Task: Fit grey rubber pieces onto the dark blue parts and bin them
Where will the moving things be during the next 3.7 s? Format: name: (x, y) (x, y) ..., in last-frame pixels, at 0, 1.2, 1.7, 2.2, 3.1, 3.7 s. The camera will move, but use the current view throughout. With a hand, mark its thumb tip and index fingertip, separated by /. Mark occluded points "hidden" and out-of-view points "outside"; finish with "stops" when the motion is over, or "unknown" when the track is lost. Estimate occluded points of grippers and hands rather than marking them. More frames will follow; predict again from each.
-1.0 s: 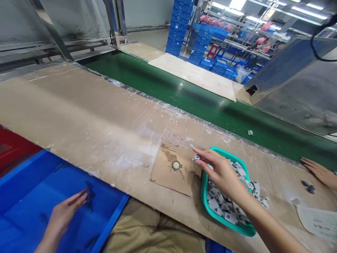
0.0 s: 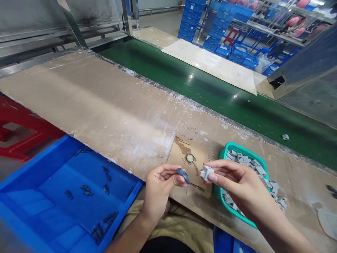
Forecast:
grey rubber piece: (207, 173) (258, 119) (288, 135) stops
grey rubber piece: hidden hidden hidden (233, 150) (179, 170) (206, 166)
right hand: (208, 175)/(203, 166) (257, 121)/(259, 118) (236, 152)/(232, 150) (233, 152)/(234, 150) (199, 176)/(192, 167) (207, 171)/(197, 161)

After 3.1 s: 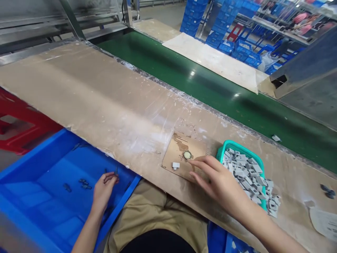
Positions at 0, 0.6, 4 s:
grey rubber piece: (176, 166) (203, 163) hidden
left hand: (116, 176)/(114, 173) (120, 182)/(119, 173) (127, 174)/(126, 171)
right hand: (195, 172)/(189, 163) (203, 167)/(194, 157) (129, 203)/(125, 201)

